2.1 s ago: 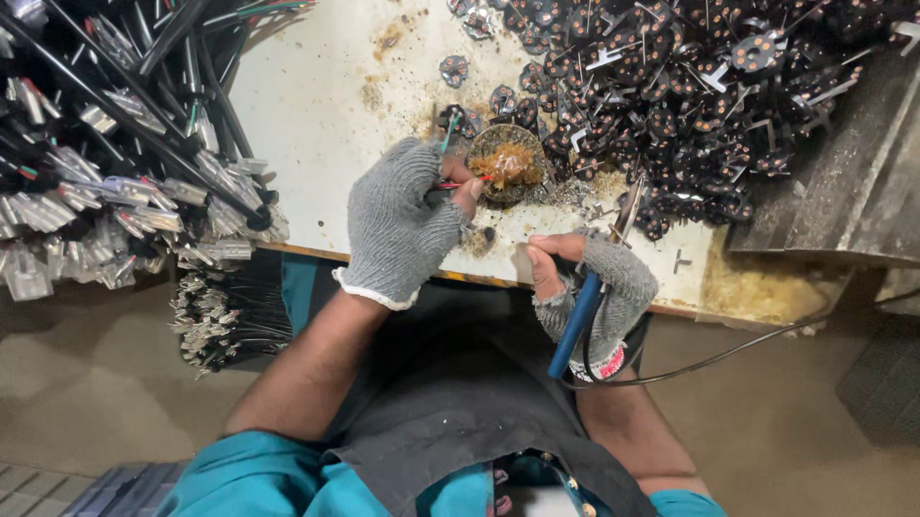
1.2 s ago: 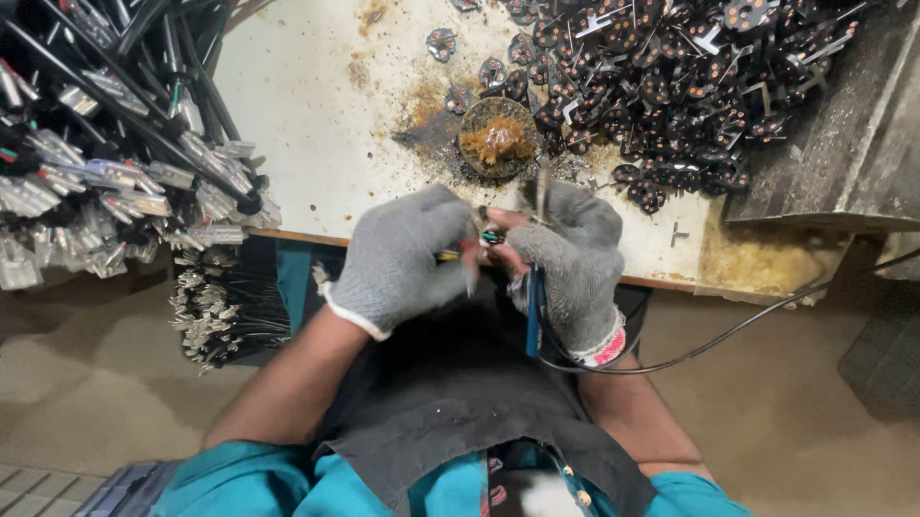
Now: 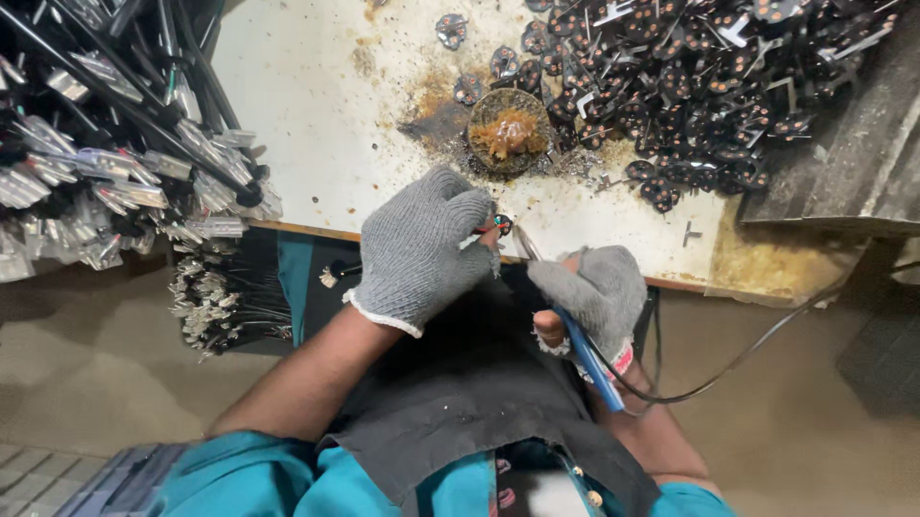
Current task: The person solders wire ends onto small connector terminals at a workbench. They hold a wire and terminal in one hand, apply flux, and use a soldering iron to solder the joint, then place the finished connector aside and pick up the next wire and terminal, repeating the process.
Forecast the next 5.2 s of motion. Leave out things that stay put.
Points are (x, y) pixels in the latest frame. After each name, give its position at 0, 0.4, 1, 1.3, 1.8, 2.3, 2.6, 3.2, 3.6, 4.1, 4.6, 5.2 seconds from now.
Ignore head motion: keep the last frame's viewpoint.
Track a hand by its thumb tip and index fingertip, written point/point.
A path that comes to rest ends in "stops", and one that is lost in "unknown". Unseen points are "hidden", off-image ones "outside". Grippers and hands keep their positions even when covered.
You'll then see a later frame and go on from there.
blue-handled soldering iron: (571, 325) (554, 330) (566, 325) (567, 330) (566, 331) (631, 294) (661, 178) (574, 234) (570, 246) (558, 268) (581, 267) (563, 250)
small round black connector: hidden hidden hidden hidden hidden hidden hidden hidden (542, 195) (535, 201) (514, 213) (514, 213)
left hand: (492, 237)/(480, 225) (497, 241)/(486, 225) (497, 234)/(485, 224) (499, 240)/(483, 228) (497, 238)/(483, 226) (496, 227)/(486, 224) (499, 229)/(488, 219) (498, 231)/(484, 225) (499, 227)/(485, 220) (498, 227)/(487, 217) (489, 241)/(490, 218) outside
right hand: (524, 300)/(539, 266) (528, 303)/(525, 290) (536, 300)/(535, 285) (535, 307)/(534, 291) (535, 307)/(530, 286) (585, 289)/(607, 239) (611, 138)/(659, 109) (544, 202)/(558, 195) (534, 212)/(543, 198) (527, 217)/(527, 212) (503, 249)/(519, 211) (553, 198)/(551, 188)

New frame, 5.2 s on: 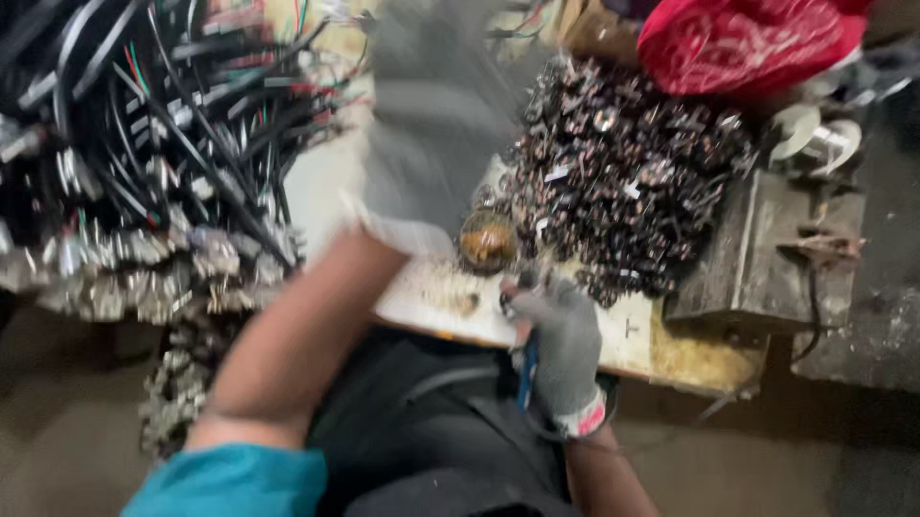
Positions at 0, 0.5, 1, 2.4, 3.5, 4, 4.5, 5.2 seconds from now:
blue-handled soldering iron: (532, 345) (523, 349) (523, 352) (575, 389) (581, 390) (570, 377) (552, 352) (536, 350)
black cable with colored wire ends: hidden hidden (61, 28) (471, 368) (467, 372) (456, 374) (438, 272) (456, 322)
left hand: (588, 55)/(568, 46) (257, 171)/(231, 127) (125, 165)/(96, 81) (469, 375)/(486, 360) (495, 381)/(486, 369) (485, 381)/(472, 368) (465, 279)/(449, 272) (466, 333)/(455, 316)
right hand: (523, 302)/(521, 294) (491, 321)/(503, 309) (487, 317)/(504, 304) (508, 380)/(516, 371) (508, 375)/(516, 370) (499, 373)/(506, 368) (506, 322)/(513, 318) (493, 337)/(506, 314)

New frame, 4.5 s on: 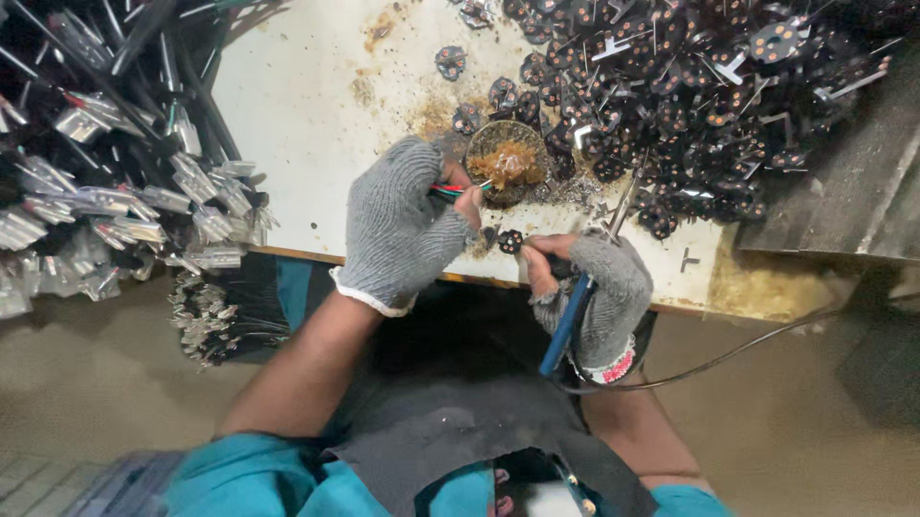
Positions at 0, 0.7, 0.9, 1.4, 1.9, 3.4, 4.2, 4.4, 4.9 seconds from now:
blue-handled soldering iron: (586, 283) (566, 282) (592, 314) (568, 343) (564, 343) (561, 344) (582, 260) (592, 259) (602, 275)
black cable with colored wire ends: (440, 190) (467, 250) (474, 251) (479, 254) (483, 257) (486, 253) (487, 251) (486, 252) (493, 253)
left hand: (475, 196)/(455, 189) (480, 262)/(465, 243) (485, 262)/(482, 250) (489, 262)/(480, 252) (489, 273)/(475, 252) (490, 263)/(479, 248) (499, 259)/(483, 245) (499, 263)/(483, 244) (483, 269)/(488, 239)
right hand: (529, 246)/(539, 242) (514, 266)/(529, 238) (553, 335)/(562, 273) (533, 318)/(540, 300) (534, 322)/(532, 301) (533, 309)/(549, 293) (530, 247)/(575, 217) (515, 262)/(575, 221) (526, 250)/(564, 250)

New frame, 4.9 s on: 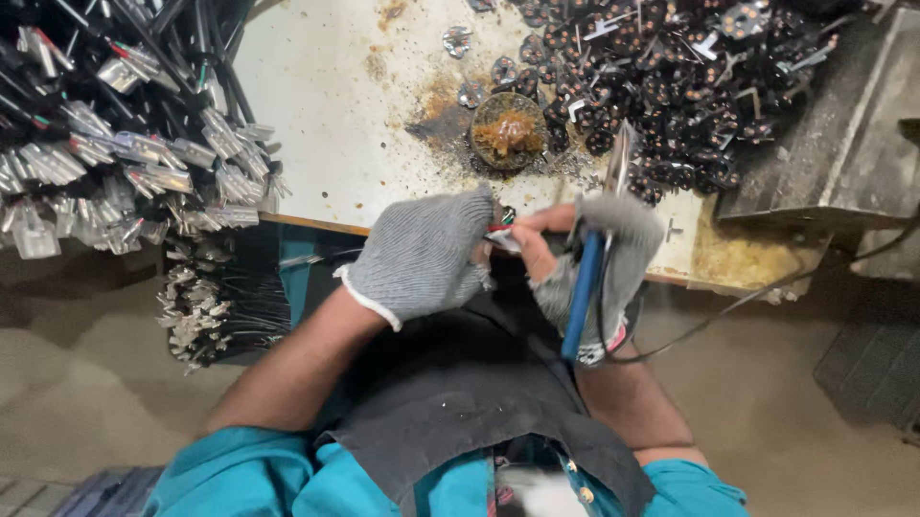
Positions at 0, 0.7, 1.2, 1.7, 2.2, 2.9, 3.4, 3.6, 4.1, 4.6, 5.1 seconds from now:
blue-handled soldering iron: (594, 247) (587, 276) (595, 283) (591, 282) (590, 277) (601, 252) (595, 248) (589, 250) (548, 271) (536, 265) (531, 266)
black cable with colored wire ends: (492, 230) (490, 251) (478, 264) (473, 264) (472, 268) (432, 157) (433, 152) (433, 222) (468, 298) (462, 244) (464, 243)
small round black connector: (506, 214) (494, 209) (497, 217) (497, 216) (493, 211) (444, 96) (438, 91) (468, 166) (506, 255) (485, 231) (483, 227)
left hand: (482, 246)/(487, 217) (494, 259)/(487, 256) (487, 276)/(477, 270) (490, 276)/(485, 267) (500, 284)/(488, 272) (471, 164)/(452, 154) (474, 152)/(454, 149) (454, 239)/(446, 230) (482, 336)/(472, 312) (472, 250)/(463, 232) (475, 239)/(469, 222)
right hand: (521, 229)/(559, 222) (509, 261)/(532, 251) (513, 265)/(535, 271) (510, 267)/(526, 272) (516, 274)/(529, 267) (534, 219)/(550, 223) (530, 217)/(544, 218) (525, 226)/(539, 213) (511, 253)/(505, 238) (481, 250)/(504, 233) (491, 239)/(504, 236)

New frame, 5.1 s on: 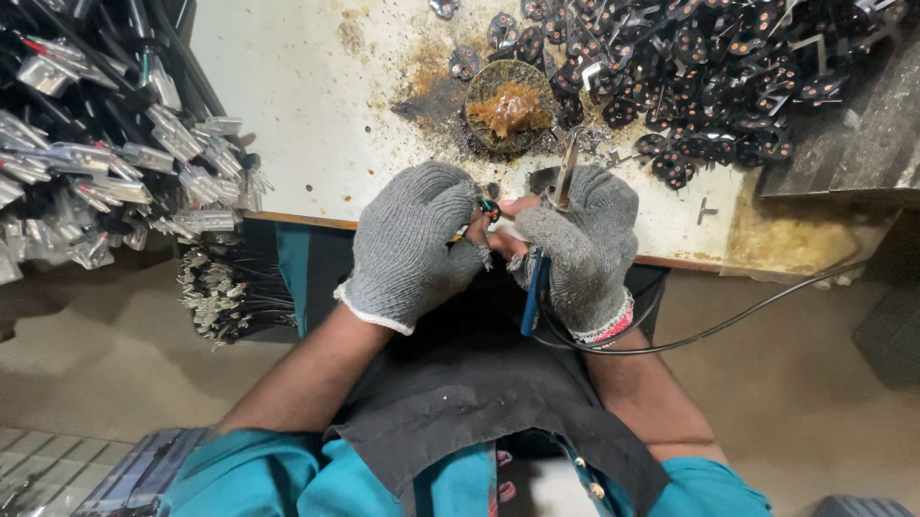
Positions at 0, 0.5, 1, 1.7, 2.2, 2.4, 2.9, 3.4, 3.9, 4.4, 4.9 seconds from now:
blue-handled soldering iron: (543, 251) (561, 300) (557, 313) (563, 307) (555, 310) (557, 310) (683, 255) (686, 127) (670, 185) (634, 210) (559, 262)
right hand: (498, 222)/(512, 219) (517, 295)/(531, 267) (523, 288)/(532, 282) (530, 274)/(537, 268) (526, 290)/(521, 283) (523, 289)/(529, 287) (613, 235)/(655, 174) (617, 100)/(685, 68) (596, 143)/(659, 131) (547, 187)/(596, 199) (544, 233)/(540, 214)

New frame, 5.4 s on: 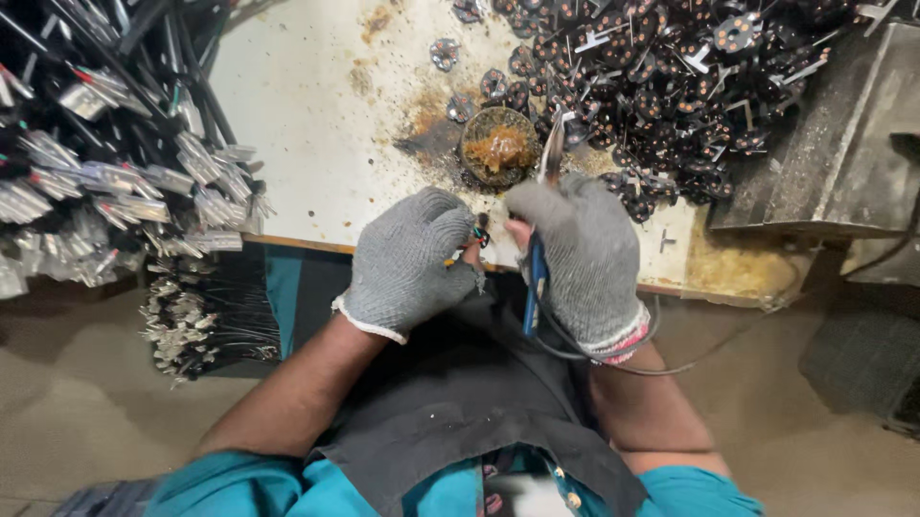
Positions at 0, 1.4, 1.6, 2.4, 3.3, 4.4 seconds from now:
blue-handled soldering iron: (539, 241) (605, 259) (552, 260) (573, 282) (585, 330) (583, 327)
black cable with colored wire ends: (463, 247) (421, 70) hidden hidden hidden hidden
left hand: (473, 247)/(464, 238) (418, 131)/(392, 132) unknown
right hand: (510, 226)/(518, 212) (526, 246)/(567, 208) (531, 232)/(532, 213) (507, 257)/(532, 235) (509, 319)/(506, 312) (499, 331)/(506, 308)

